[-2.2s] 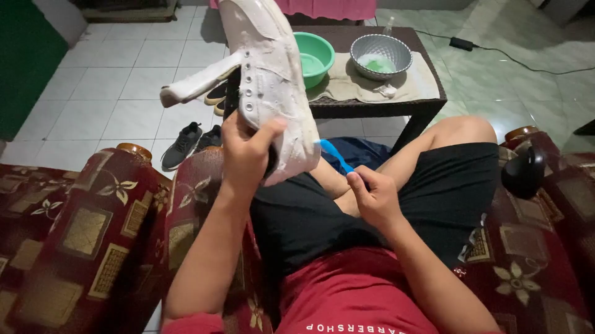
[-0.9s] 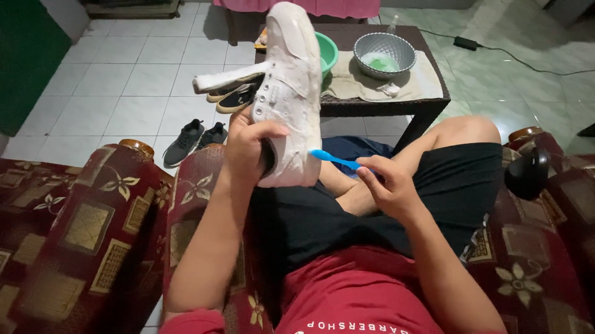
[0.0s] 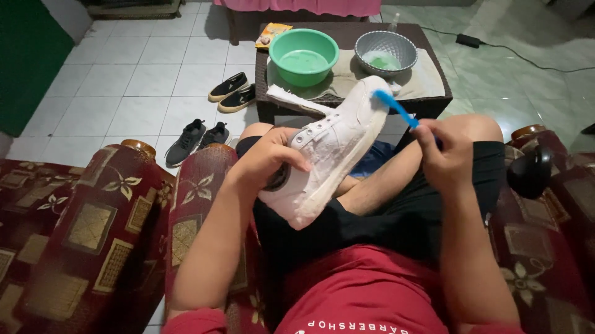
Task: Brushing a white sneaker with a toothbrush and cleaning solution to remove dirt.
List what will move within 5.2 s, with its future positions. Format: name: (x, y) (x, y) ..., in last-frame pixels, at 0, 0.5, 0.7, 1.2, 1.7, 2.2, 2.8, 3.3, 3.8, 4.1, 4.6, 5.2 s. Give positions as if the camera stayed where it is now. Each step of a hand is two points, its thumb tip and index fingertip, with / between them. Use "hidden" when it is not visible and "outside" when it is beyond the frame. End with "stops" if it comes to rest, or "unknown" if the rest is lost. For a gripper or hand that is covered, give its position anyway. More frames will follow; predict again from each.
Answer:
white sneaker: (330, 150) (321, 138) (325, 144) (325, 142) (327, 141) (326, 141) (323, 139) (337, 156) (347, 160) (368, 147) (372, 151) (366, 179)
blue toothbrush: (405, 114) (354, 175) (384, 139) (404, 123) (409, 119) (383, 146) (349, 171) (414, 116) (440, 112) (465, 141) (395, 189) (395, 218)
left hand: (311, 171)/(315, 154) (310, 160)/(315, 144) (312, 167)/(319, 150) (312, 162)/(314, 146) (300, 170)/(297, 159) (299, 164)/(298, 157) (304, 161)/(297, 154) (313, 172)/(311, 156) (316, 181)/(321, 163) (311, 163)/(326, 150) (301, 152)/(268, 86) (366, 224)/(373, 145)
right hand: (418, 127)/(413, 125) (369, 177)/(367, 166) (394, 143)/(392, 139) (414, 134)/(414, 131) (421, 129)/(417, 129) (398, 149)/(401, 145) (364, 170)/(365, 162) (408, 147)/(394, 130) (369, 174)/(383, 129) (361, 182)/(404, 133) (356, 179)/(408, 119) (370, 226)/(384, 143)

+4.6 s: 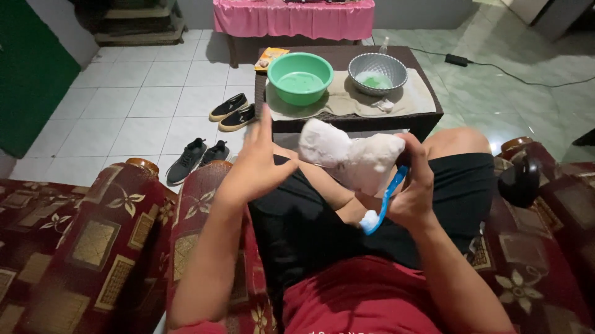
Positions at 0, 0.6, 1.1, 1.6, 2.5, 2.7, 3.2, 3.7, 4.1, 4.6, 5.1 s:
white sneaker: (364, 162) (359, 188) (349, 181) (329, 166) (323, 169) (332, 179) (329, 174) (328, 174) (336, 182) (314, 165) (323, 169)
blue toothbrush: (387, 198) (388, 225) (368, 212) (406, 162) (374, 163) (363, 170) (378, 172) (371, 182) (359, 175) (368, 186) (363, 166)
left hand: (298, 164)/(266, 105) (362, 232)/(364, 156) (369, 217)/(347, 150) (354, 204)/(315, 125) (326, 222)/(302, 119) (342, 227)/(322, 125) (341, 221)/(320, 122) (340, 223)/(321, 123) (348, 227)/(332, 128) (328, 219)/(300, 114) (349, 212)/(309, 137)
right hand: (350, 189)/(396, 132) (364, 233)/(375, 154) (350, 223)/(357, 142) (392, 178)/(385, 180) (385, 167)/(375, 172) (374, 170)/(365, 169) (388, 174)/(379, 171) (376, 178)/(368, 176) (372, 175)/(362, 166) (376, 187)/(369, 188) (372, 181)/(367, 210)

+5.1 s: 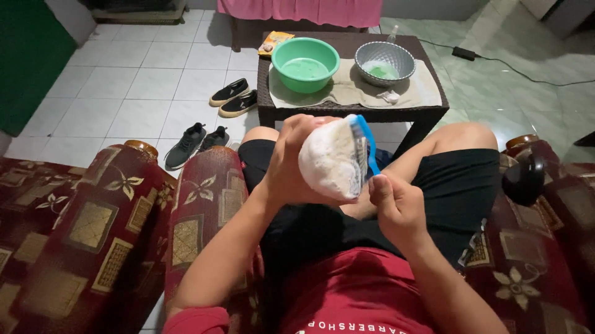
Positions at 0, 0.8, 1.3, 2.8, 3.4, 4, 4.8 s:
white sneaker: (333, 160) (330, 149) (326, 139) (348, 163) (331, 158) (322, 150) (307, 149)
blue toothbrush: (372, 158) (358, 180) (360, 194) (404, 158) (373, 151) (356, 186) (359, 169)
left hand: (357, 205)/(320, 125) (349, 172)/(318, 134) (341, 153)/(310, 120) (361, 176)/(366, 179) (315, 180)/(301, 162) (310, 179)/(277, 155) (260, 139)/(287, 103)
right hand: (381, 174)/(374, 203) (368, 204)/(365, 234) (372, 220)/(364, 227) (420, 172)/(427, 190) (382, 172)/(375, 195) (369, 207)/(370, 225) (367, 190)/(366, 218)

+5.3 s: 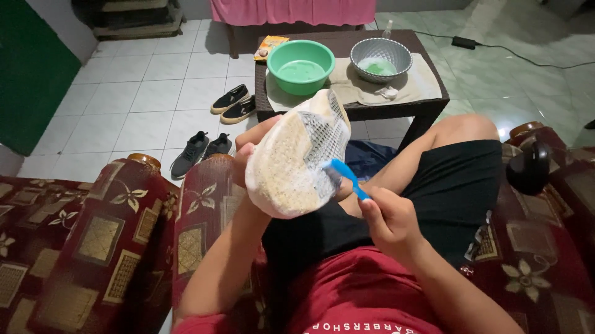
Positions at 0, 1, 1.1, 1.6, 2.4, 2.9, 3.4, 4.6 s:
white sneaker: (299, 156) (312, 161) (311, 160) (296, 166) (283, 157) (292, 155) (277, 155) (272, 137)
blue toothbrush: (354, 183) (350, 176) (353, 162) (368, 159) (356, 164) (357, 158) (362, 147) (361, 161)
left hand: (250, 152)/(266, 108) (249, 186)/(247, 147) (250, 187)/(245, 146) (243, 183)/(230, 139) (246, 185)/(217, 137) (254, 184)/(216, 137) (260, 190)/(215, 145) (301, 165)/(208, 105)
right hand: (363, 198)/(363, 216) (359, 196)/(366, 222) (364, 187)/(370, 213) (373, 164)/(372, 186) (364, 179)/(358, 202) (363, 176)/(356, 197) (372, 169)/(363, 190) (367, 180)/(359, 196)

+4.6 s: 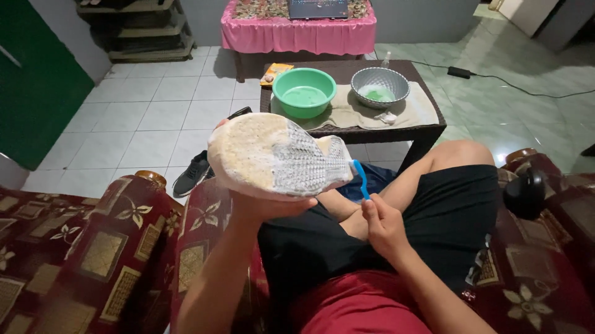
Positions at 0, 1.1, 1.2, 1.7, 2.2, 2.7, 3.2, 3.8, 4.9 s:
white sneaker: (281, 158) (312, 170) (313, 171) (331, 176) (324, 174) (325, 176) (335, 187) (342, 194) (345, 200)
blue toothbrush: (363, 182) (376, 188) (384, 187) (430, 211) (438, 210) (402, 184) (395, 187) (387, 183) (386, 197)
left hand: (307, 184)/(222, 127) (312, 145)/(253, 116) (312, 138)/(265, 119) (297, 133)/(297, 128) (292, 155)/(296, 119) (295, 157)/(311, 149) (311, 166)/(313, 149) (328, 170)/(319, 146) (346, 189)/(340, 163)
right hand: (370, 200)/(362, 216) (384, 190)/(387, 191) (392, 191)/(394, 195) (393, 205)/(401, 194) (392, 202)/(399, 190) (416, 185)/(414, 193) (412, 184)/(412, 187) (399, 179)/(397, 185) (396, 193)/(400, 198)

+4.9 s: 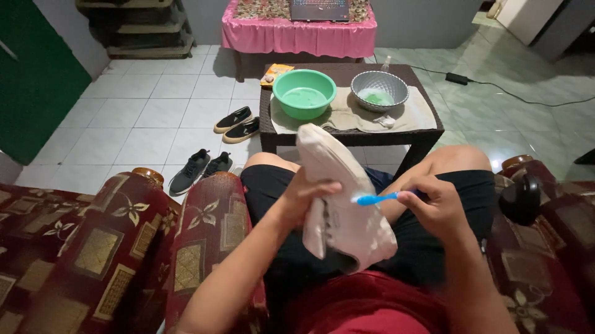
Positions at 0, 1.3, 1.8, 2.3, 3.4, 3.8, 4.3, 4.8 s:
white sneaker: (344, 199) (333, 189) (338, 193) (335, 190) (336, 193) (335, 192) (342, 199) (337, 190)
left hand: (346, 188)/(340, 162) (318, 169)/(316, 141) (325, 172)/(325, 145) (324, 178)/(321, 147) (326, 175)/(324, 147) (328, 176)/(323, 145) (335, 184)/(333, 156) (329, 180)/(319, 152)

